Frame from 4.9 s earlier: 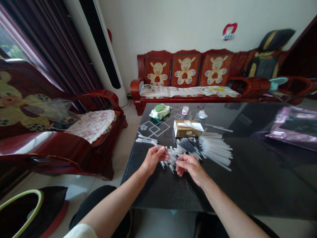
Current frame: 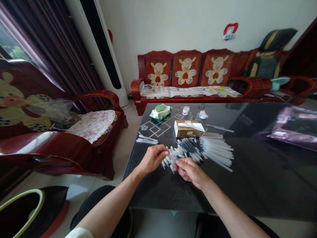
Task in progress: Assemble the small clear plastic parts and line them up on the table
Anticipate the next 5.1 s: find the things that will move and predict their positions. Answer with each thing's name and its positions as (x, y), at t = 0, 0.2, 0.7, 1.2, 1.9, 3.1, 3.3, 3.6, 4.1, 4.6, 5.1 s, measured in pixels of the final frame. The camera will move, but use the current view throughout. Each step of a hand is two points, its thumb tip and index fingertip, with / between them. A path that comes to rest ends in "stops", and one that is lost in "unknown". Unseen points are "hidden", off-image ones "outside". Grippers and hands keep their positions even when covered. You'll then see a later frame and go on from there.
clear plastic pen barrel: (170, 157) (170, 156) (172, 155) (172, 156) (172, 155) (164, 151) (164, 152) (164, 153) (165, 154) (161, 149) hidden
left hand: (168, 152)/(168, 156) (167, 151)/(165, 158) (169, 152)/(171, 153) (168, 150)/(167, 156) (169, 150)/(170, 154) (166, 153)/(166, 151) (166, 154)/(167, 153) (166, 155)/(167, 154) (165, 158)/(168, 156) (161, 154)/(166, 150) (151, 149)/(154, 145)
right hand: (177, 160)/(177, 170) (175, 162)/(177, 171) (178, 160)/(178, 170) (177, 160)/(177, 170) (178, 160)/(178, 170) (214, 145)/(212, 144) (222, 145)/(220, 142) (220, 145)/(215, 143) (212, 144)/(209, 140) (202, 146)/(199, 141) (201, 147)/(198, 141)

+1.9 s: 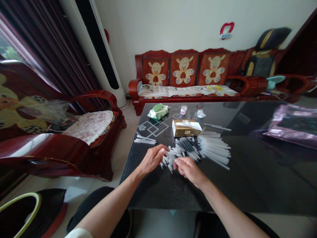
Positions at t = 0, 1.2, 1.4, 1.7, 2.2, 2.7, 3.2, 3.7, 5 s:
clear plastic pen barrel: (169, 155) (161, 151) (162, 152) (162, 153) (162, 154) (158, 149) hidden hidden hidden
left hand: (166, 150)/(168, 154) (163, 153)/(164, 151) (164, 154)/(164, 153) (164, 155)/(165, 153) (163, 158)/(166, 156) (159, 154)/(163, 150) (148, 149)/(152, 145) (162, 152)/(162, 152) (162, 147)/(165, 151)
right hand: (175, 159)/(176, 170) (211, 144)/(209, 142) (219, 143)/(217, 141) (217, 144)/(213, 142) (209, 143)/(206, 138) (199, 145)/(196, 141) (198, 146)/(195, 140) (183, 154)/(180, 155) (176, 157)/(174, 166)

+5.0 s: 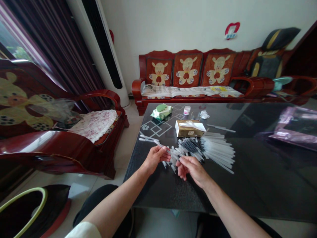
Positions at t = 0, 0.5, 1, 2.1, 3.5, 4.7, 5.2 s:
clear plastic pen barrel: (171, 154) (172, 155) (172, 154) (171, 155) (171, 155) (167, 152) (165, 148)
thin black pen refill: hidden hidden hidden hidden hidden (184, 151) (176, 156)
left hand: (167, 147)/(170, 151) (167, 146)/(169, 151) (167, 146)/(168, 150) (167, 146)/(169, 151) (166, 147)/(168, 151) (166, 147)/(167, 150) (161, 143)/(162, 146)
right hand: (180, 157)/(178, 166) (179, 160)/(178, 166) (180, 157)/(177, 164) (178, 161)/(178, 166) (177, 161)/(178, 167) (188, 154)/(187, 157) (183, 161)/(182, 167)

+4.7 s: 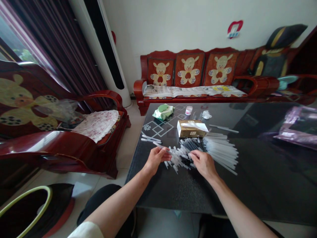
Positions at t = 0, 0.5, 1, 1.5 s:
clear plastic pen barrel: (169, 153) (167, 149) (164, 148) (175, 156)
thin black pen refill: (186, 151) (178, 157) hidden hidden
left hand: (168, 147)/(169, 151) (163, 143)/(164, 146) (164, 144)/(166, 146) (173, 151)/(175, 151)
right hand: (190, 154)/(189, 158) (185, 161)/(184, 167) (197, 153)/(197, 155) (181, 163)/(179, 170)

